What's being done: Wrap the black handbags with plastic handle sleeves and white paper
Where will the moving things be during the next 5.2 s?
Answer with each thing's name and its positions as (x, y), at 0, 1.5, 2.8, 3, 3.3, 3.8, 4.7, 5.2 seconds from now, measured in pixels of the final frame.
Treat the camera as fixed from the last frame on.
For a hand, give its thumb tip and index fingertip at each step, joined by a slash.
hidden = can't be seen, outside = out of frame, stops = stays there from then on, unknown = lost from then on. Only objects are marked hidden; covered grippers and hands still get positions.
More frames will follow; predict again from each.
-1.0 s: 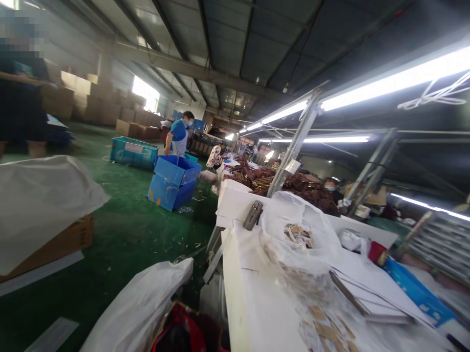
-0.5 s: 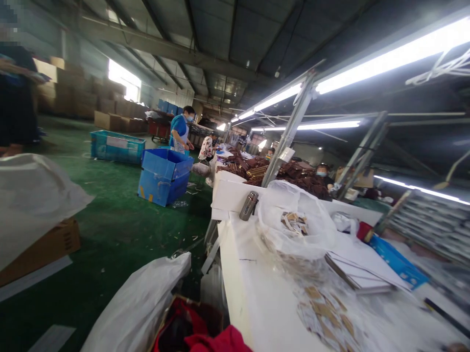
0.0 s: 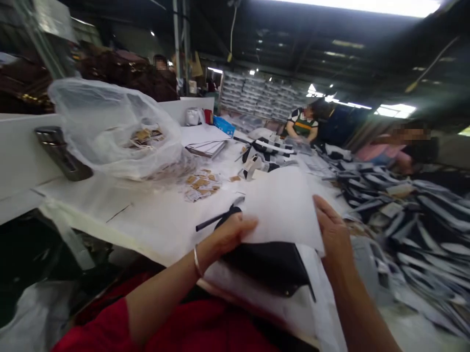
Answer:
black handbag: (264, 259) (254, 236) (256, 245) stops
white wrapping paper sheet: (283, 210) (255, 229) (258, 238) stops
left hand: (259, 220)/(262, 219) (256, 257)/(258, 247) (249, 278)/(248, 267) (250, 280)/(248, 265) (250, 278)/(248, 265) (249, 280)/(246, 263) (247, 274)/(247, 263) (250, 268)/(248, 262)
right hand: (313, 207)/(314, 201) (256, 263)/(260, 241) (252, 272)/(255, 270) (249, 275)/(254, 265) (248, 273)/(253, 266) (248, 275)/(252, 256) (253, 272)/(256, 264) (256, 274)/(257, 263)

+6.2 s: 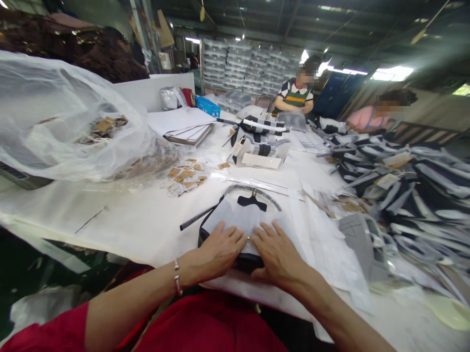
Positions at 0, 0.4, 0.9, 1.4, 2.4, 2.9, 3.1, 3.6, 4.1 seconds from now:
white wrapping paper sheet: (248, 220) (249, 222) (249, 222) (247, 226) (249, 221) (248, 224) (247, 224) (246, 234) (245, 223)
left hand: (239, 261)/(249, 242) (230, 251)/(244, 241) (233, 250)/(240, 245) unknown
right hand: (253, 275)/(250, 240) (251, 261)/(245, 235) (256, 268)/(249, 241) (270, 261)/(253, 249) (241, 242)/(241, 229) (262, 259)/(251, 241) (266, 260)/(251, 245) (234, 226)/(234, 214) (242, 229)/(240, 219)

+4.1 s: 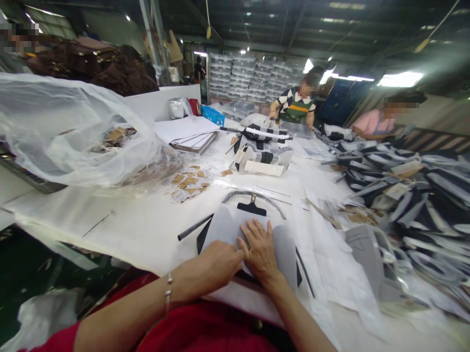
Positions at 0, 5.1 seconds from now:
black handbag: (248, 237) (245, 247)
white wrapping paper sheet: (246, 232) (244, 250)
left hand: (245, 263)/(246, 259) (249, 277)/(254, 259)
right hand: (243, 238)/(241, 228) (252, 259)/(244, 248)

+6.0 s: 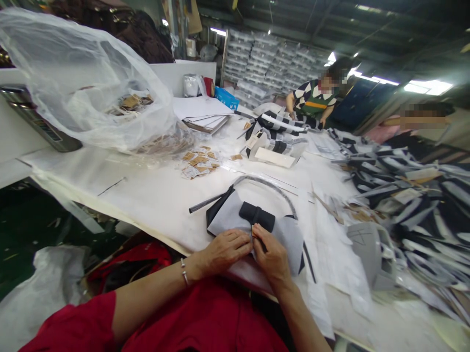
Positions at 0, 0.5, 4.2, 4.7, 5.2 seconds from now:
left hand: (248, 252)/(254, 247) (239, 250)/(250, 245) (253, 237)/(254, 234) (241, 245)/(257, 237) (243, 253)/(258, 243)
right hand: (257, 239)/(251, 228) (257, 235)/(250, 229) (261, 237)/(255, 237) (271, 253)/(256, 236) (278, 230)/(279, 203)

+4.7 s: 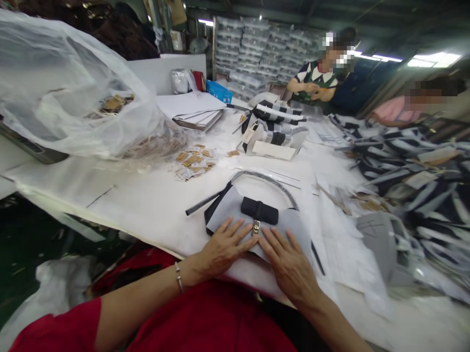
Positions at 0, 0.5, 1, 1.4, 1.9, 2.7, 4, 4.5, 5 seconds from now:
white wrapping paper sheet: (257, 229) (258, 229) (256, 223) (258, 221) (255, 217) (253, 218) hidden (258, 219) (257, 220)
left hand: (242, 248)/(258, 239) (244, 257)/(260, 245) (242, 196)/(236, 193) (236, 192)/(234, 187) (228, 186)/(226, 185) (251, 250)/(266, 229) unknown
right hand: (275, 254)/(258, 237) (279, 232)/(279, 202) (257, 238)/(258, 218) (256, 233)/(259, 214) (263, 223)/(261, 206) (266, 224)/(266, 205) outside unknown

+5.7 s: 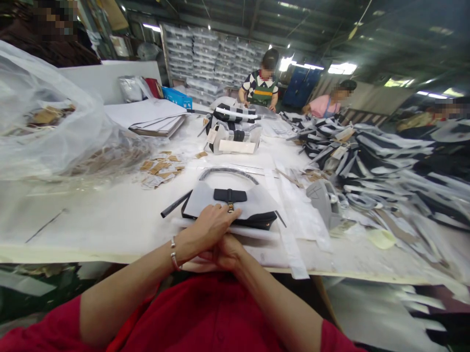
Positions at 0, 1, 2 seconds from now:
narrow white wrapping strip: (239, 232) (225, 232) (226, 231)
right hand: (204, 232)/(205, 233) (239, 230)/(233, 213) (286, 234)/(290, 229)

